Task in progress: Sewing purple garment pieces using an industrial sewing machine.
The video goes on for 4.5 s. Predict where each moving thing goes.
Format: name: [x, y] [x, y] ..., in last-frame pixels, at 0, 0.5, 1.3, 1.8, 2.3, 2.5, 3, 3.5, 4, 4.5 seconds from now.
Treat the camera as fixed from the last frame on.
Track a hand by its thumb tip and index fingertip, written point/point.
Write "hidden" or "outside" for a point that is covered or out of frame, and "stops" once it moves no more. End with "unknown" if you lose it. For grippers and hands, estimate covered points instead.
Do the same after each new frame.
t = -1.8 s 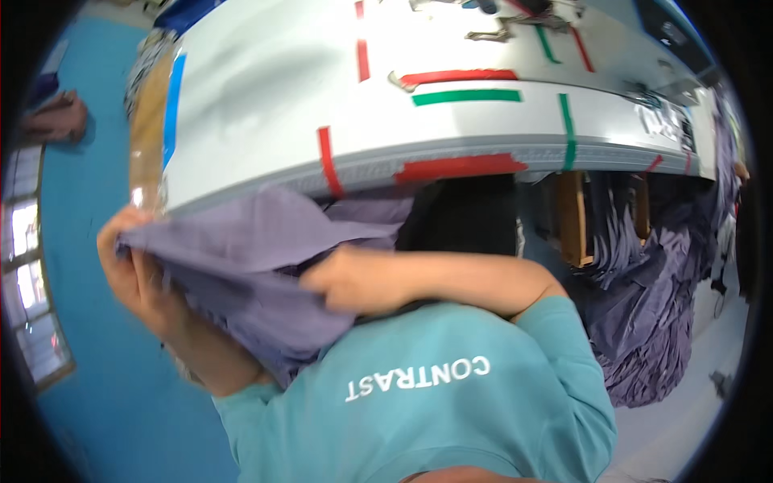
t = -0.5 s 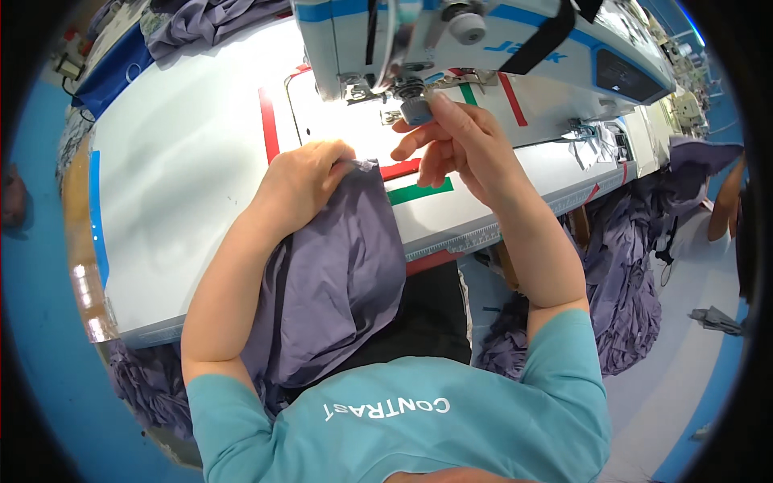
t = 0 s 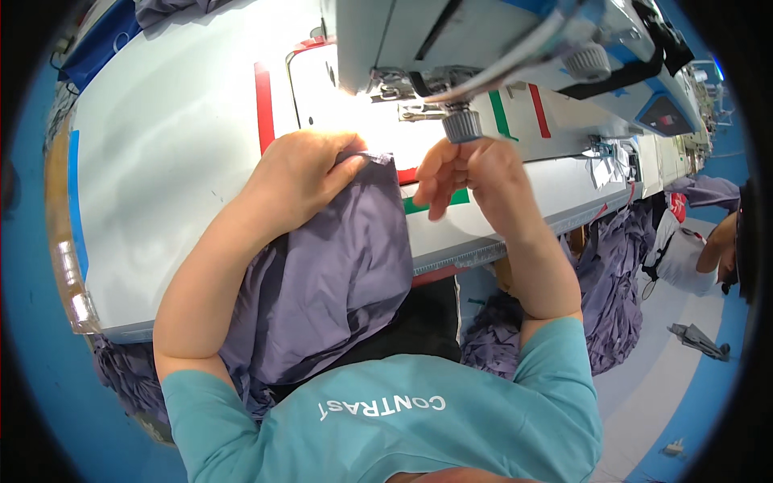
purple garment piece: [329, 272] [325, 267] [320, 256] [321, 248] [316, 244] [314, 244] [314, 245] [289, 258] [253, 312] [228, 281]
left hand: [353, 164]/[350, 150] [361, 163]/[347, 153] [370, 133]/[349, 131] [359, 108]/[351, 106] [354, 106]/[346, 101] [353, 106]/[347, 101] [352, 111]/[341, 104] [229, 336]/[179, 278] [119, 216]/[107, 188] [256, 347]/[251, 332]
right hand: [465, 143]/[415, 163] [382, 149]/[380, 150] [406, 161]/[382, 145] [411, 145]/[383, 126] [436, 125]/[428, 103] [453, 108]/[450, 90] [451, 105]/[452, 93] [382, 318]/[387, 272] [313, 412]/[288, 375] [325, 344]/[318, 307]

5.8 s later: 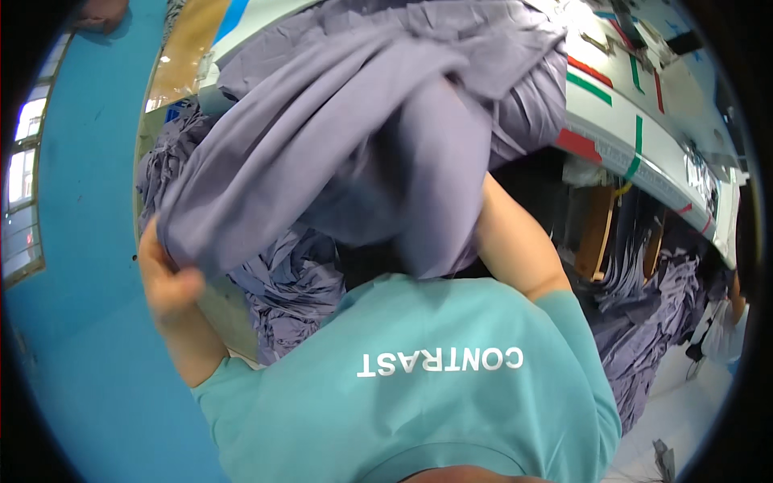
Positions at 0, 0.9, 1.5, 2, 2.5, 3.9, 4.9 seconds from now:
purple garment piece: [350, 127] [323, 140] [328, 153] [331, 155] [335, 151] [481, 97] [487, 77]
left hand: [187, 266]/[179, 204] [152, 345]/[147, 345] [188, 378]/[175, 346] [168, 369]/[150, 350] [155, 357]/[142, 341] [533, 49]/[554, 29] [530, 49]/[547, 24]
right hand: [338, 178]/[326, 153] [383, 159]/[361, 133] [404, 144]/[384, 124] [403, 151]/[389, 138] [410, 123]/[402, 113] [517, 226]/[518, 215] [572, 69]/[560, 44]

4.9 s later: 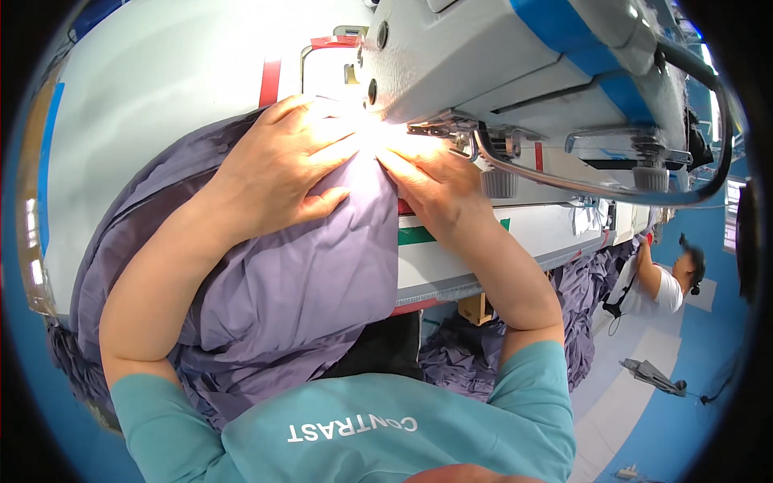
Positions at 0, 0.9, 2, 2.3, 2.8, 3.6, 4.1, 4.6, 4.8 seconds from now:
purple garment piece: [284, 268] [274, 262] [271, 247] [270, 244] [252, 255] [229, 248] [222, 245] [230, 249] [225, 238]
left hand: [336, 190]/[360, 138] [343, 159]/[348, 124] [331, 138]/[358, 82] [328, 132]/[358, 78] [204, 230]/[193, 161] [185, 222]/[175, 175] [325, 364]/[307, 377] [345, 393]/[326, 405] [345, 376]/[327, 382]
right hand: [405, 178]/[384, 153] [398, 182]/[378, 159] [403, 173]/[387, 151] [405, 177]/[391, 156] [372, 363]/[371, 330] [319, 399]/[323, 395] [315, 409]/[333, 395] [337, 405]/[353, 393] [341, 404]/[349, 394]

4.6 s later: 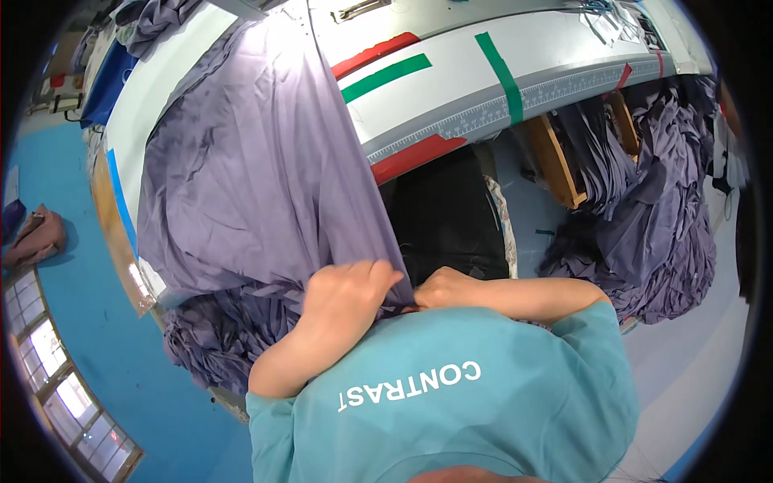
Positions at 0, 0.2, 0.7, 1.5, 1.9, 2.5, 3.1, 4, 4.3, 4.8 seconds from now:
purple garment piece: [260, 175] [258, 172] [255, 182] [263, 169] [263, 169] [267, 162] [267, 167] [285, 174] [269, 196] [259, 222]
small white label: hidden hidden hidden [513, 75] [368, 124] hidden hidden hidden hidden hidden
left hand: [391, 284]/[365, 297] [402, 272]/[382, 281] [393, 267]/[374, 274] [388, 215]/[384, 189] [348, 108]/[349, 97] [300, 43]/[296, 57] [305, 83]/[308, 50] [274, 215]/[248, 161] [262, 203]/[232, 165] [319, 309]/[283, 268]
right hand: [410, 315]/[431, 301] [415, 313]/[424, 302] [612, 79]/[608, 71] [543, 101]/[541, 89] [389, 124]/[366, 67] [349, 58]/[330, 44] [369, 54]/[337, 47] [431, 250]/[427, 235] [366, 296]/[359, 283] [330, 372]/[324, 371]

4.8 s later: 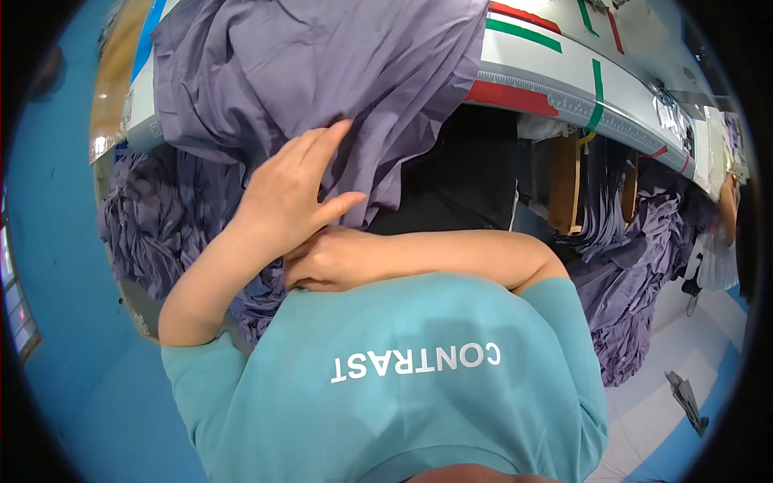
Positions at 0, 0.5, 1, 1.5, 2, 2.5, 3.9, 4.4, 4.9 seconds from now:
purple garment piece: [314, 85] [309, 124] [285, 139] [279, 143] [364, 94] [400, 38] [381, 42] [398, 36] [399, 24]
left hand: [349, 196]/[337, 129] [184, 243]/[172, 222] [139, 329]/[131, 312] [181, 412]/[178, 413] outside outside outside outside outside
right hand: [312, 286]/[303, 282] [369, 260]/[346, 223] [357, 226]/[330, 195] [373, 184]/[370, 174] [466, 239]/[460, 227] [473, 201]/[476, 194] [461, 226]/[460, 218] [474, 243]/[469, 237] [475, 215]/[478, 217]

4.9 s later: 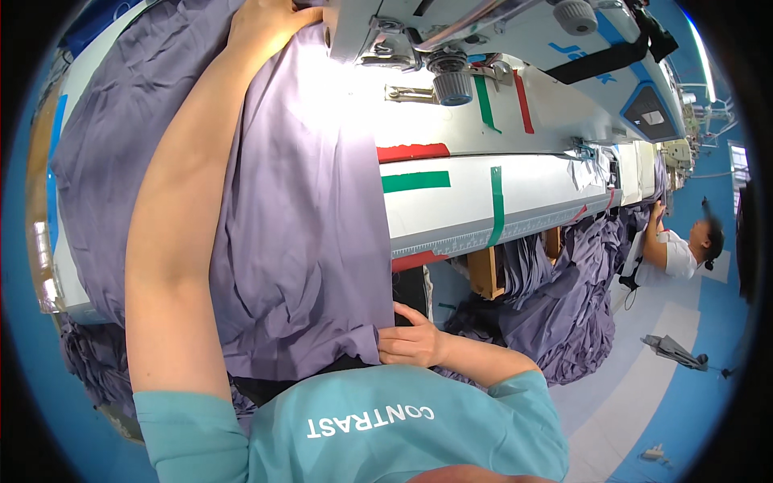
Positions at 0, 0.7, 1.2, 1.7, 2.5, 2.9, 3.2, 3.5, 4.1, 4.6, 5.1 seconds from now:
purple garment piece: [266, 187] [257, 182] [250, 156] [247, 152] [214, 144] [200, 146] [207, 148] [212, 139] [203, 107] [193, 84] [191, 87]
left hand: outside outside outside outside [333, 111]/[304, 43] [287, 206]/[292, 138] [323, 295]/[349, 233] [330, 308]/[360, 267] [337, 228]/[358, 171] [321, 218]/[349, 145] [335, 222]/[350, 151]
right hand: [381, 352]/[385, 351] [382, 349]/[392, 350] [381, 328]/[385, 329] [379, 309]/[383, 307] [378, 268]/[381, 264] [373, 258]/[376, 257] [381, 265]/[389, 257] [379, 263]/[371, 247] [392, 231]/[376, 216] [390, 195]/[371, 179] [387, 181]/[371, 155]

